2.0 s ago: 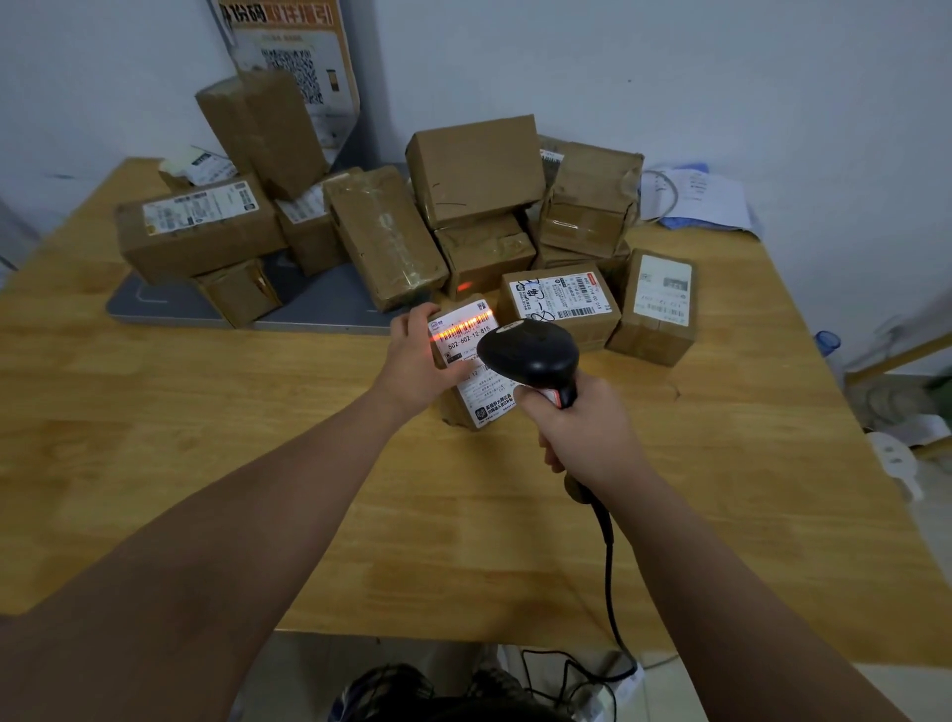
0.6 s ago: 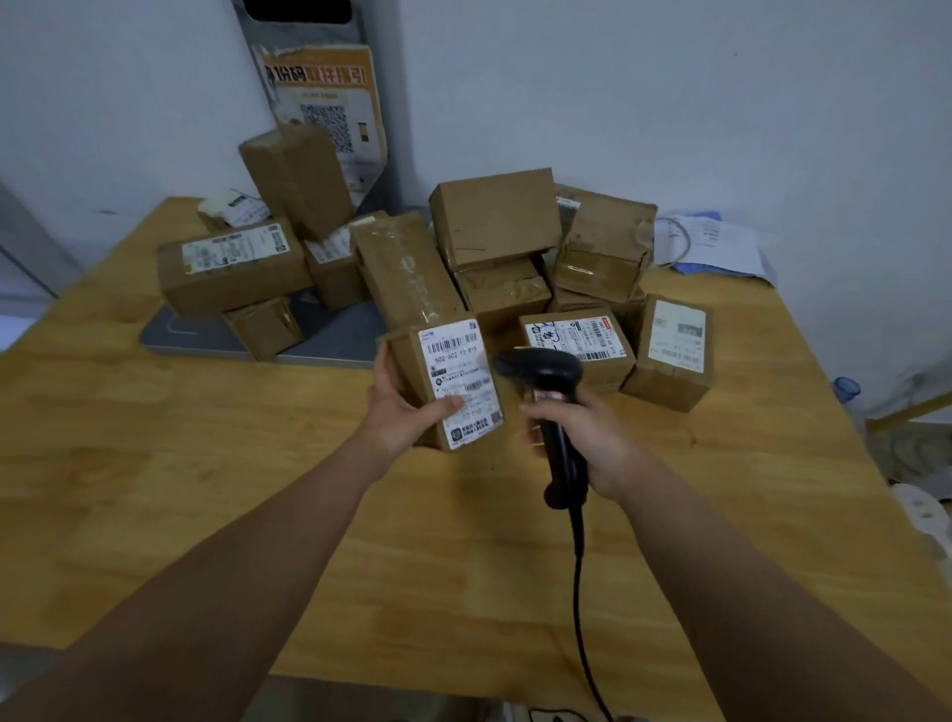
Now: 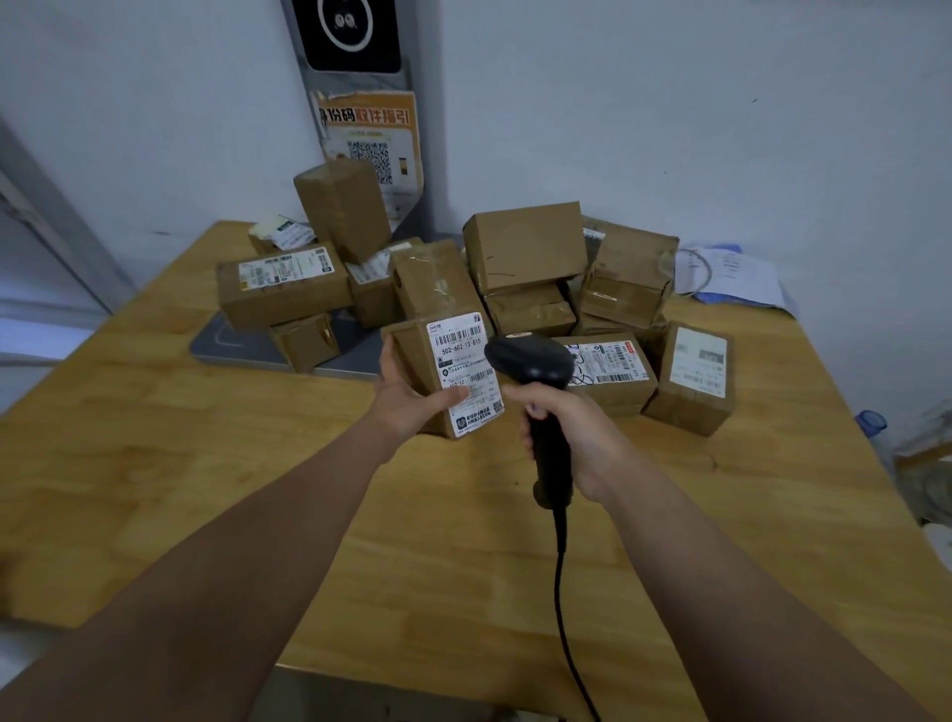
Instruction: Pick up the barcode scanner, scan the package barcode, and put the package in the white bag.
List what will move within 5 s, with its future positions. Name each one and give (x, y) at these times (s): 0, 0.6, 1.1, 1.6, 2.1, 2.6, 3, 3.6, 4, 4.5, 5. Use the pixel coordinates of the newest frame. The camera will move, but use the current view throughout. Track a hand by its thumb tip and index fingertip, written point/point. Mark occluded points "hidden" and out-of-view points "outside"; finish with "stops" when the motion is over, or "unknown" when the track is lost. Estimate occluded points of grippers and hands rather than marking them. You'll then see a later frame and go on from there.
black handheld barcode scanner: (540, 390) (535, 418) (541, 425) (534, 430) (274, 547) outside outside outside (247, 597) (500, 356) (549, 316)
small cardboard box with white label: (443, 375) (442, 380) (442, 385) (439, 392) (211, 522) outside outside outside stops
left hand: (475, 389)/(391, 334) (472, 399)/(397, 332) (471, 406)/(393, 337) (470, 409)/(395, 342) (248, 541)/(171, 488) outside outside outside (136, 635)/(140, 579) (386, 423)/(375, 388) (450, 320)/(405, 334)
right hand: (497, 395)/(528, 417) (501, 441)/(521, 462) (506, 450)/(525, 470) (499, 455)/(509, 468) (235, 596)/(246, 609) outside outside outside (234, 640)/(226, 653) (475, 385)/(484, 394) (525, 332)/(535, 344)

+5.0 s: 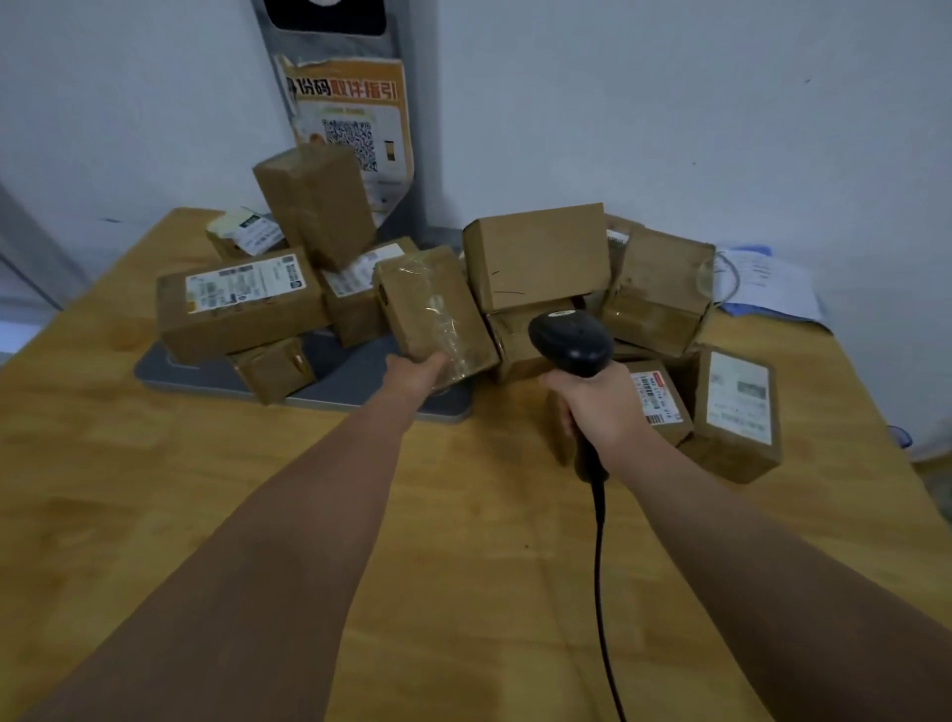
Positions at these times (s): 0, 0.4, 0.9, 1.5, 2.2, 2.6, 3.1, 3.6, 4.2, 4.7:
black handheld barcode scanner: (576, 360) (567, 359) (557, 408) (554, 458) (495, 502) (497, 502) (466, 517) outside outside outside
long taped cardboard box with Mi logo: (434, 316) (436, 335) (440, 393) (411, 404) (401, 451) (398, 449) (383, 466) outside outside outside
left hand: (447, 348)/(393, 360) (452, 348)/(419, 368) (397, 474)/(391, 381) (401, 404)/(306, 331) (394, 447)/(350, 367) (385, 440)/(340, 366) (377, 456)/(323, 389) outside outside outside
right hand: (543, 379)/(557, 396) (532, 372)/(544, 389) (504, 384)/(518, 386) (506, 481)/(517, 472) (462, 524)/(479, 562) (466, 520)/(485, 558) (432, 539)/(452, 578) outside outside outside

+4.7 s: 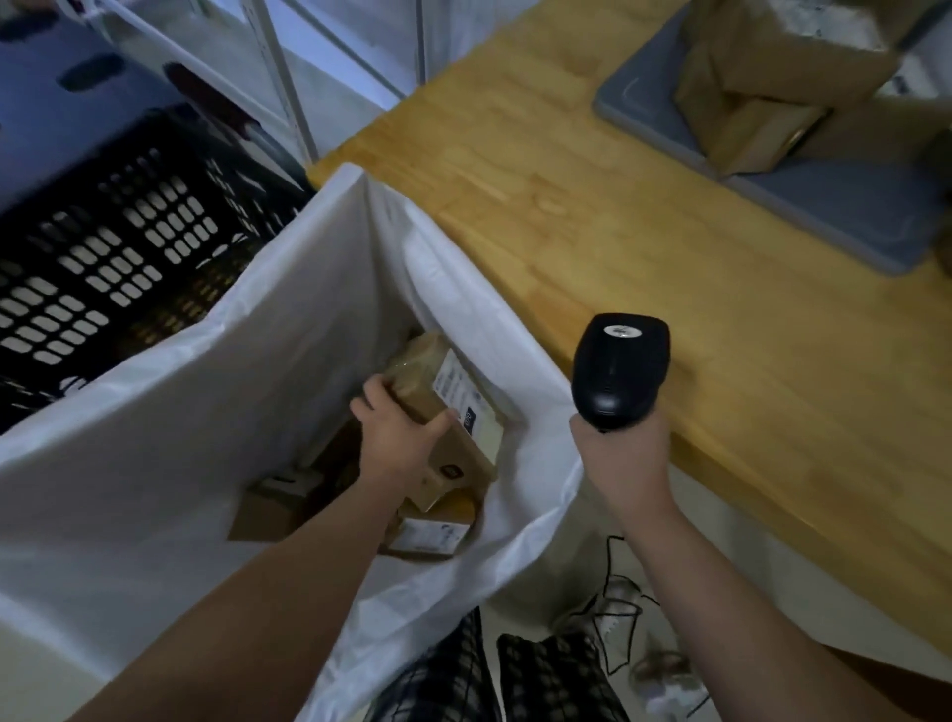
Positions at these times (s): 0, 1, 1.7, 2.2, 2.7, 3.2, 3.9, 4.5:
black handheld barcode scanner: (619, 377) (680, 341) outside outside outside outside outside outside
cardboard box with yellow-marked label and handwriting: (803, 48) (803, 48) (803, 48) (813, 46) outside outside (894, 160) (893, 170)
left hand: (451, 409)/(386, 380) (543, 322)/(541, 298) (905, 138)/(882, 124) (832, 88)/outside (851, 167)/outside (946, 140)/(913, 141) (863, 212)/(818, 192) (859, 220)/(812, 198)
right hand: (575, 418)/(601, 419) (647, 379)/(674, 374) outside outside outside outside outside outside

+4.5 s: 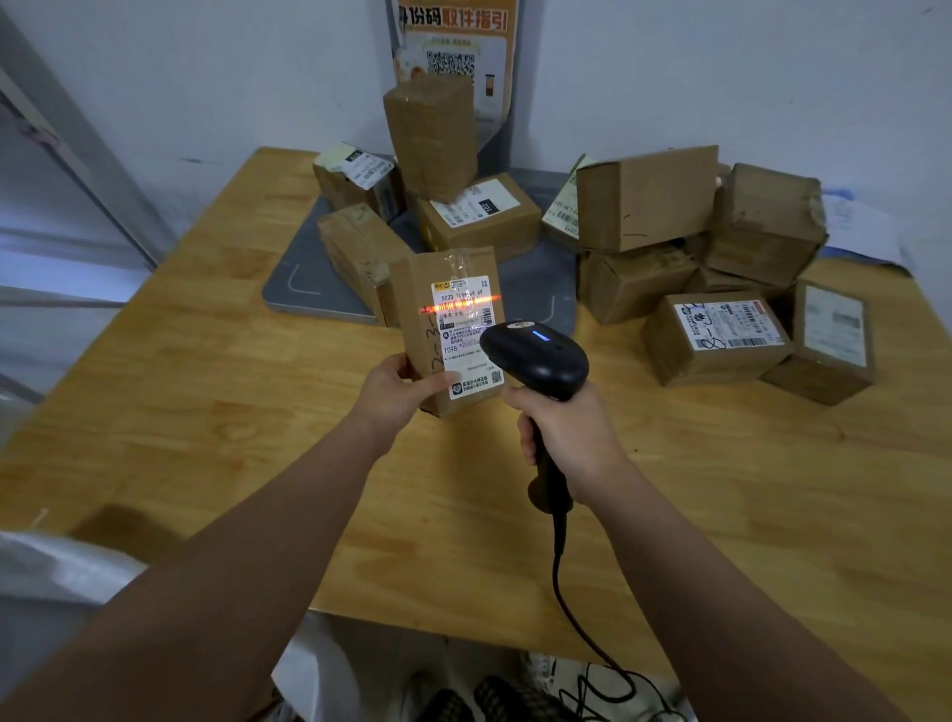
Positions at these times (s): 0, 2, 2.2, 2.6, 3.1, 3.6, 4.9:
black handheld barcode scanner: (541, 381) (291, 635) (298, 632) (331, 595) (517, 431) (510, 310) (482, 369)
cardboard box with yellow-marked label and handwriting: (451, 329) hidden (135, 655) (104, 689) stops
narrow taped cardboard box with 010 label: (361, 253) (361, 253) (361, 253) (361, 253) (361, 253) (373, 247) (403, 344)
right hand: (504, 392)/(509, 421) (280, 674)/(261, 695) (292, 664)/(274, 684) (329, 636)/(323, 668) (490, 448)/(498, 462) (493, 329)/(504, 335) (437, 380)/(438, 365)

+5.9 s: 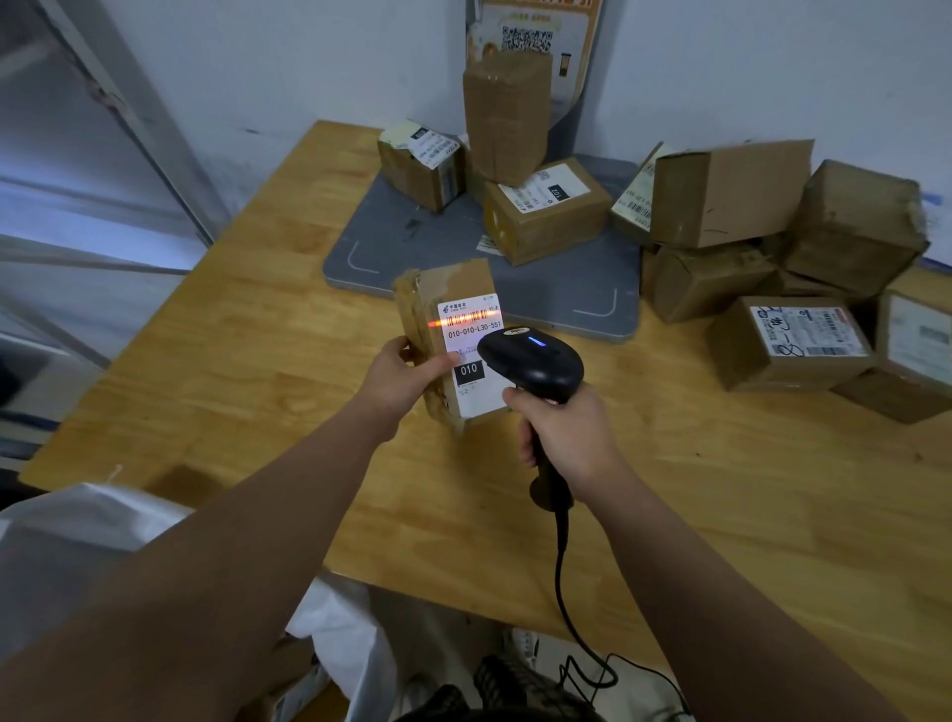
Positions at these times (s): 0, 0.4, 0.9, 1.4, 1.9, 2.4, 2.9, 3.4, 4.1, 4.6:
black handheld barcode scanner: (538, 386) (534, 393) (403, 536) (354, 655) (413, 641) (411, 640) (466, 586) (705, 403) (909, 372) (845, 395)
narrow taped cardboard box with 010 label: (454, 344) (448, 349) (269, 487) outside outside outside stops
cardboard box with red-marked, scribbled label: (791, 344) (791, 344) (791, 344) (791, 344) (791, 344) (791, 344) (791, 344) (791, 344) (803, 336) (727, 381)
left hand: (457, 354)/(422, 339) (453, 360)/(414, 347) (290, 511)/(227, 478) outside/(154, 693) outside/(255, 696) (292, 706)/(274, 673) (327, 614)/(336, 569) (567, 393)/(564, 360) (794, 373)/(797, 308) (758, 418)/(703, 347)
right hand: (507, 392)/(515, 420) (501, 402)/(514, 431) (362, 562)/(369, 555) (306, 707)/(348, 653) (393, 680)/(386, 710) (401, 683)/(399, 708) (453, 619)/(454, 636) (671, 422)/(690, 435) (875, 380)/(886, 374) (795, 394)/(814, 379)

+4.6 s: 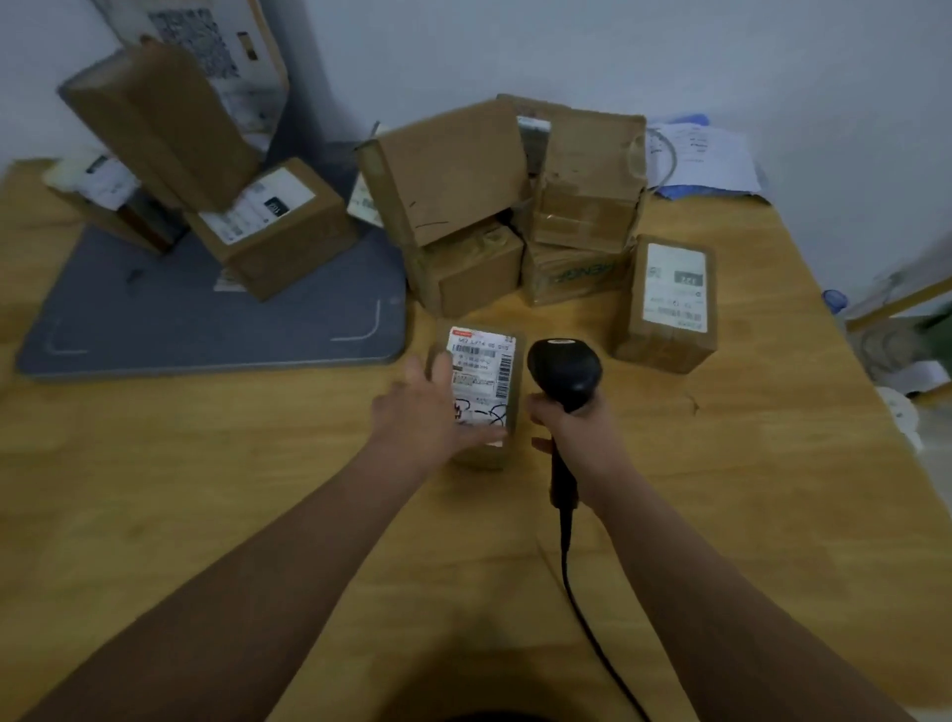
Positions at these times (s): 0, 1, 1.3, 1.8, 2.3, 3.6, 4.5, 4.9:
black handheld barcode scanner: (565, 393) (493, 439) (498, 445) (503, 449) (524, 407) outside outside outside
cardboard box with red-marked, scribbled label: (480, 390) (450, 411) (449, 414) (450, 416) (453, 417) outside outside outside
left hand: (503, 432)/(445, 360) (447, 417)/(404, 339) (448, 417)/(405, 340) (450, 418)/(404, 341) (443, 409)/(432, 412) outside outside outside
right hand: (522, 402)/(532, 383) (462, 452)/(470, 471) (466, 461)/(472, 471) (469, 465)/(475, 475) (485, 419)/(489, 399) outside outside outside

